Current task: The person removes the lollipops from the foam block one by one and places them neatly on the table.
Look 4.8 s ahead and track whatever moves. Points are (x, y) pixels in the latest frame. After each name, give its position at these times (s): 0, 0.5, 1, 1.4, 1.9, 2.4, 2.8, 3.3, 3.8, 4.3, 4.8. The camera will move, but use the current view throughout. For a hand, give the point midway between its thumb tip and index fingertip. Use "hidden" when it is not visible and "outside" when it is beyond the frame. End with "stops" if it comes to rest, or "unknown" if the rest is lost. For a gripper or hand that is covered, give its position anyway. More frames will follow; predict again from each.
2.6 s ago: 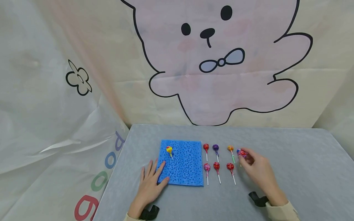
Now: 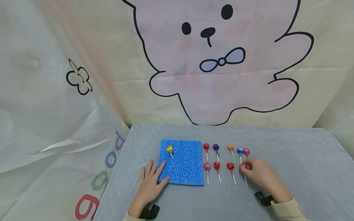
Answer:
right hand: (244, 170) (244, 171) (246, 159) (245, 149) (237, 147) (225, 145) (213, 146) (198, 148) (184, 149) (174, 149) (168, 150)

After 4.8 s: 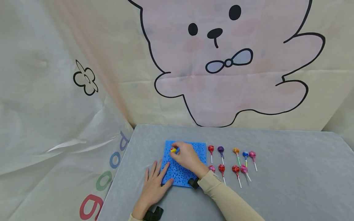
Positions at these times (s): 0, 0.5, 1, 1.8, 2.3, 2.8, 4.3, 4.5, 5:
yellow lollipop: (174, 150) (174, 151) (174, 150) (172, 148) (181, 149) (198, 149) (243, 155) (249, 157) (265, 163)
right hand: (173, 151) (173, 151) (173, 150) (171, 150) (180, 150) (198, 151) (243, 157) (250, 159) (266, 164)

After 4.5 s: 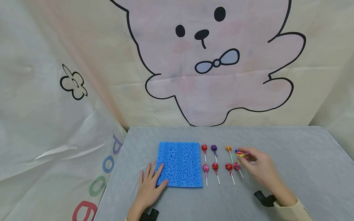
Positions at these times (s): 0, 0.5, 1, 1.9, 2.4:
yellow lollipop: (241, 154) (256, 160) (257, 162) (251, 169) (250, 170)
right hand: (241, 156) (256, 160) (259, 162) (251, 168) (251, 170)

